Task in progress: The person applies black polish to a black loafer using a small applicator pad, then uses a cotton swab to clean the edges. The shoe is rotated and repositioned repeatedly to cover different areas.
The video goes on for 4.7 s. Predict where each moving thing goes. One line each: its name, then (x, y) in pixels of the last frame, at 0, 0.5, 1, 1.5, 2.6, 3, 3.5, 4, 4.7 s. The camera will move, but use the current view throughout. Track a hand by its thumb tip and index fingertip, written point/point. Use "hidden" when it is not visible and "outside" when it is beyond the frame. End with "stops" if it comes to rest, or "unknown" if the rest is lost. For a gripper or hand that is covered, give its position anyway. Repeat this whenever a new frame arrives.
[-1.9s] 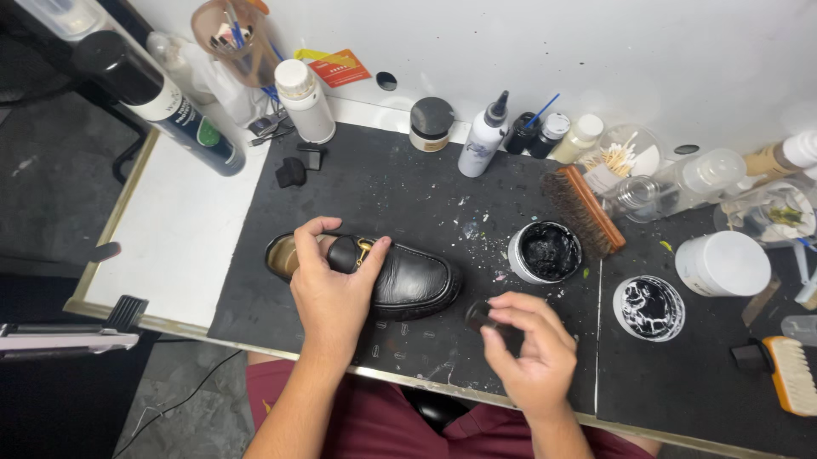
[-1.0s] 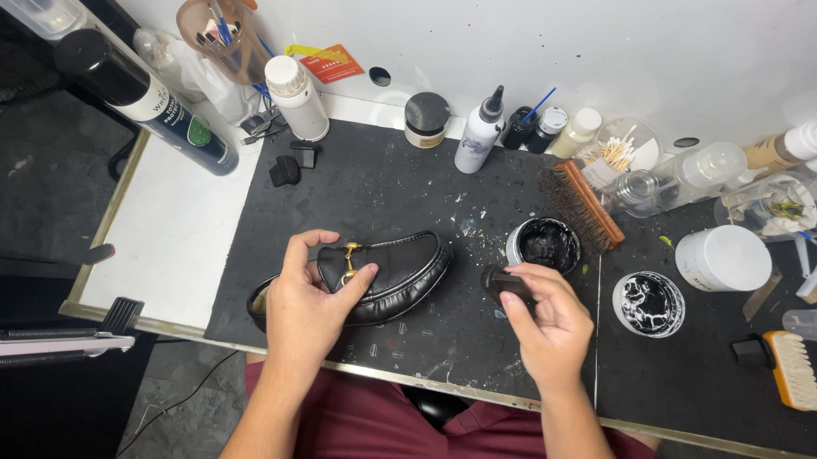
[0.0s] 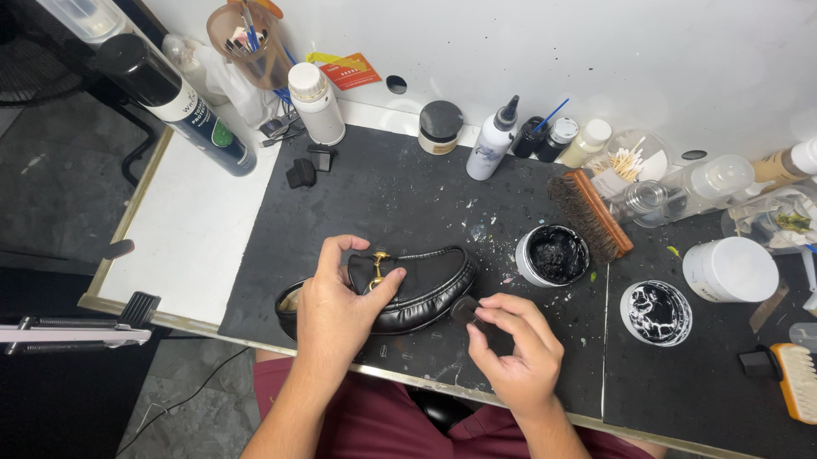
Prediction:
black leather loafer with gold buckle: (380, 292) (380, 291) (382, 293) (385, 277) (393, 296) stops
small black polish applicator: (477, 317) (492, 295) (499, 293) (515, 313) (498, 296) (499, 290) (488, 296) (482, 304) (494, 276)
left hand: (400, 274)/(362, 248) (400, 275)/(360, 251) (400, 276)/(363, 253) (412, 291)/(390, 256) (394, 317)/(392, 250) (402, 315)/(402, 254) (401, 314)/(400, 255) stops
right hand: (476, 322)/(489, 307) (486, 308)/(498, 293) (496, 300)/(508, 284) (513, 318)/(523, 307) (499, 304)/(506, 287) (497, 297)/(507, 282) (484, 304)/(493, 289) (478, 313)/(488, 298) (494, 286)/(501, 271)

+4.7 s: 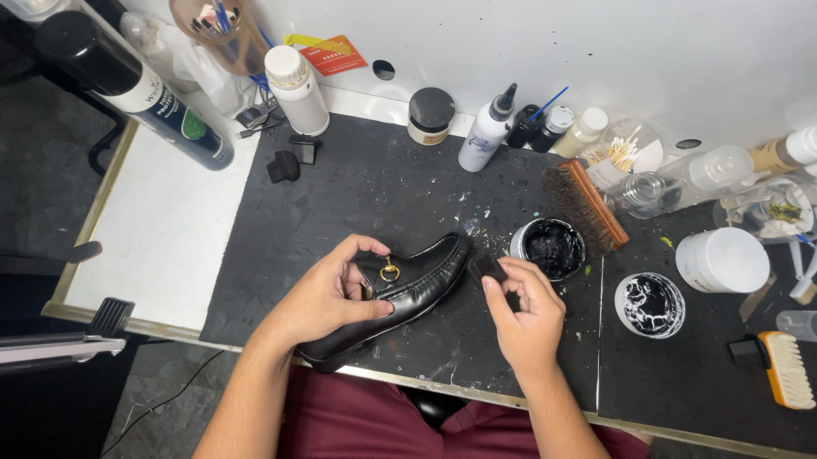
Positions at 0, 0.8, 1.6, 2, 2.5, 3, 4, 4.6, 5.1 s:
black leather loafer with gold buckle: (387, 298) (388, 280) (396, 283) (399, 283) (391, 282) (389, 282) (392, 281) (411, 255) (392, 264)
small black polish applicator: (488, 272) (455, 285) (517, 282) (563, 252) (497, 271) (456, 287) (436, 319) (470, 311) (449, 306)
left hand: (389, 311)/(385, 254) (401, 292)/(382, 254) (402, 293)/(369, 273) (406, 290)/(370, 275) (400, 292)/(364, 275) (400, 293)/(365, 276) (402, 288)/(368, 274) (421, 271)/(390, 252) (401, 268)/(380, 243)
right hand: (487, 282)/(495, 266) (459, 292)/(467, 276) (511, 289)/(524, 276) (562, 258)/(568, 244) (498, 277)/(505, 258) (459, 292)/(465, 276) (432, 325)/(439, 311) (470, 320)/(484, 309) (448, 312)/(459, 302)

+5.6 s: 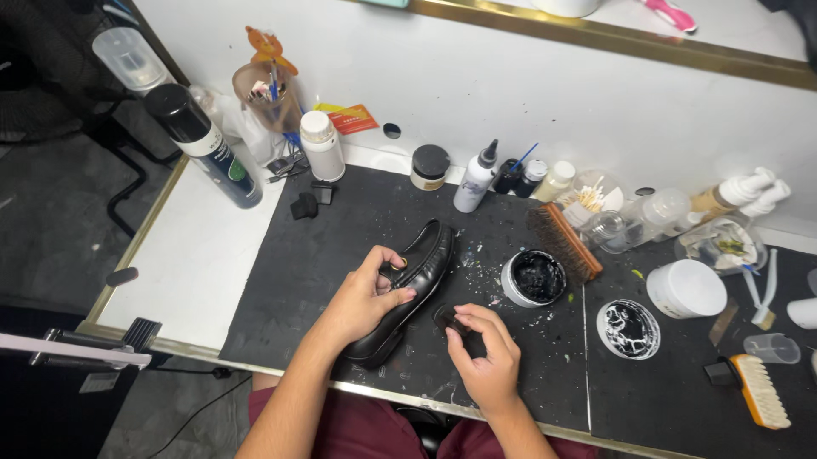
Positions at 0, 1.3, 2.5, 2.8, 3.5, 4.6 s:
black leather loafer with gold buckle: (403, 291) (402, 292) (400, 292) (399, 293) (401, 278) (375, 266)
small black polish applicator: (454, 323) (416, 337) (410, 340) (411, 352) (552, 287) (411, 319)
left hand: (411, 294)/(397, 267) (412, 296)/(398, 268) (409, 295)/(395, 269) (407, 294)/(392, 267) (425, 318)/(424, 275) (363, 277)/(342, 250)
right hand: (452, 330)/(462, 316) (417, 344)/(424, 330) (407, 350)/(413, 340) (412, 361)/(418, 350) (549, 292)/(554, 277) (416, 329)/(419, 312)

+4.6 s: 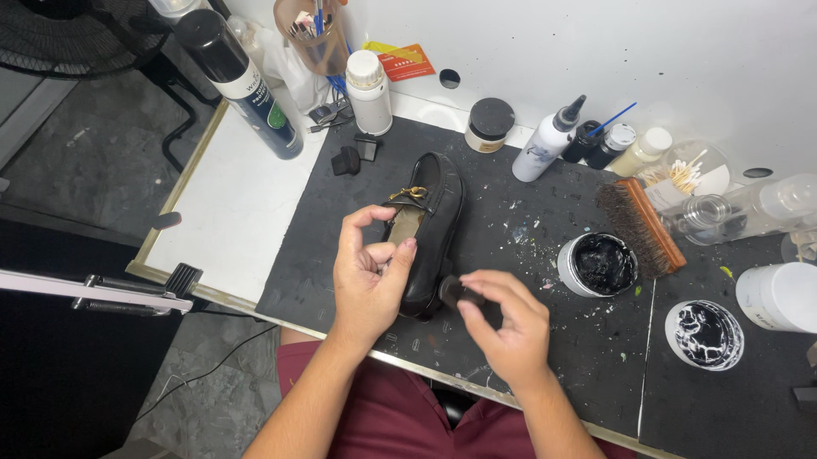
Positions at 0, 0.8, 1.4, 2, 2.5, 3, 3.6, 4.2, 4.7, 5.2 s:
black leather loafer with gold buckle: (425, 233) (422, 233) (426, 236) (411, 247) (413, 231) (421, 233) (422, 255) (403, 266) (437, 304) (438, 289)
small black polish applicator: (460, 293) (442, 324) (451, 326) (509, 291) (515, 290) (495, 311) (582, 335) (726, 307) (724, 281) (724, 281)
left hand: (411, 244)/(389, 213) (410, 237)/(391, 233) (423, 234)/(407, 236) (455, 307)/(447, 296) (478, 243)/(469, 217) (492, 229)/(482, 201) (495, 314)/(488, 299) (443, 313)/(413, 284) (438, 276)/(430, 259) (479, 256)/(433, 241)
right hand: (464, 305)/(469, 288) (450, 326)/(456, 313) (451, 329)/(461, 317) (511, 302)/(515, 285) (513, 297)/(513, 280) (492, 321)/(500, 305) (585, 347)/(595, 334) (722, 317)/(753, 321) (691, 330)/(705, 324) (560, 324)/(569, 303)

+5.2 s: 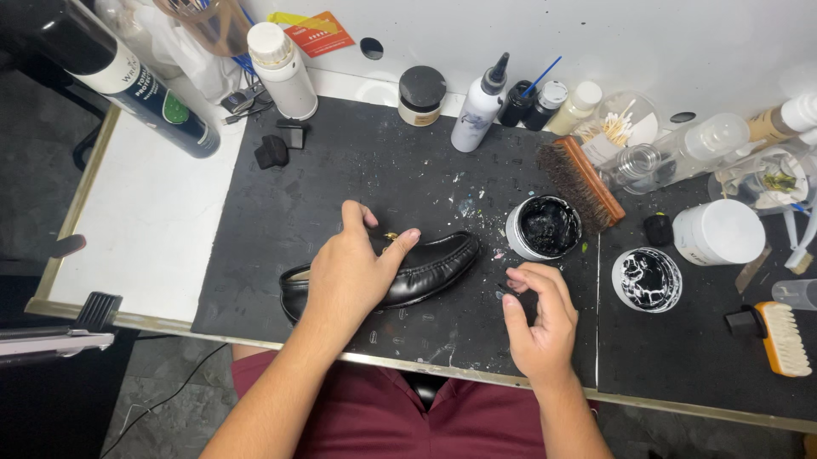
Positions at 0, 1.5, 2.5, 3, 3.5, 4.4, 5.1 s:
left hand: (419, 235)/(370, 225) (410, 233)/(372, 219) (414, 266)/(395, 223) (429, 260)/(414, 227) (428, 259)/(415, 225) (419, 234)/(416, 220) (400, 196)/(401, 188)
right hand: (507, 294)/(514, 272) (476, 285)/(486, 264) (480, 288)/(496, 258) (456, 325)/(465, 291) (438, 318)/(453, 288) (388, 295)/(411, 255) (382, 297)/(407, 249)

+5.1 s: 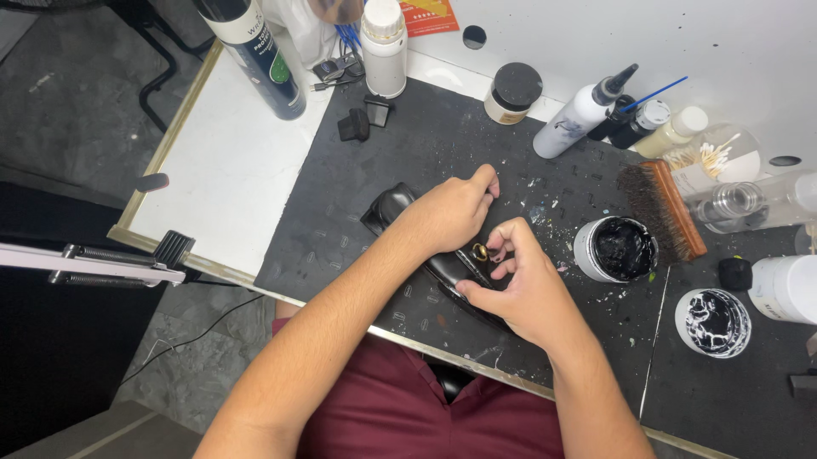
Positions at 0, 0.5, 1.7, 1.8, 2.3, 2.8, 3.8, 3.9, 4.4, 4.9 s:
black leather loafer with gold buckle: (449, 264) (446, 257) (460, 261) (459, 260) (461, 262) (465, 267) (482, 277) (484, 278) (482, 269) (467, 241)
left hand: (492, 196)/(492, 188) (450, 206)/(442, 184) (461, 216)/(463, 192) (459, 215)/(462, 191) (457, 218)/(462, 193) (464, 219)/(468, 196) (469, 221)/(472, 205) (471, 220)/(474, 206) (516, 231)/(506, 207) (476, 200)/(458, 190)
right hand: (460, 289)/(492, 248) (462, 290)/(492, 236) (461, 272)/(475, 222) (450, 262)/(464, 206) (448, 262)/(465, 213) (502, 306)/(527, 264) (538, 328)/(557, 285) (559, 335)/(575, 303) (636, 354)/(651, 328) (578, 372)/(594, 357)

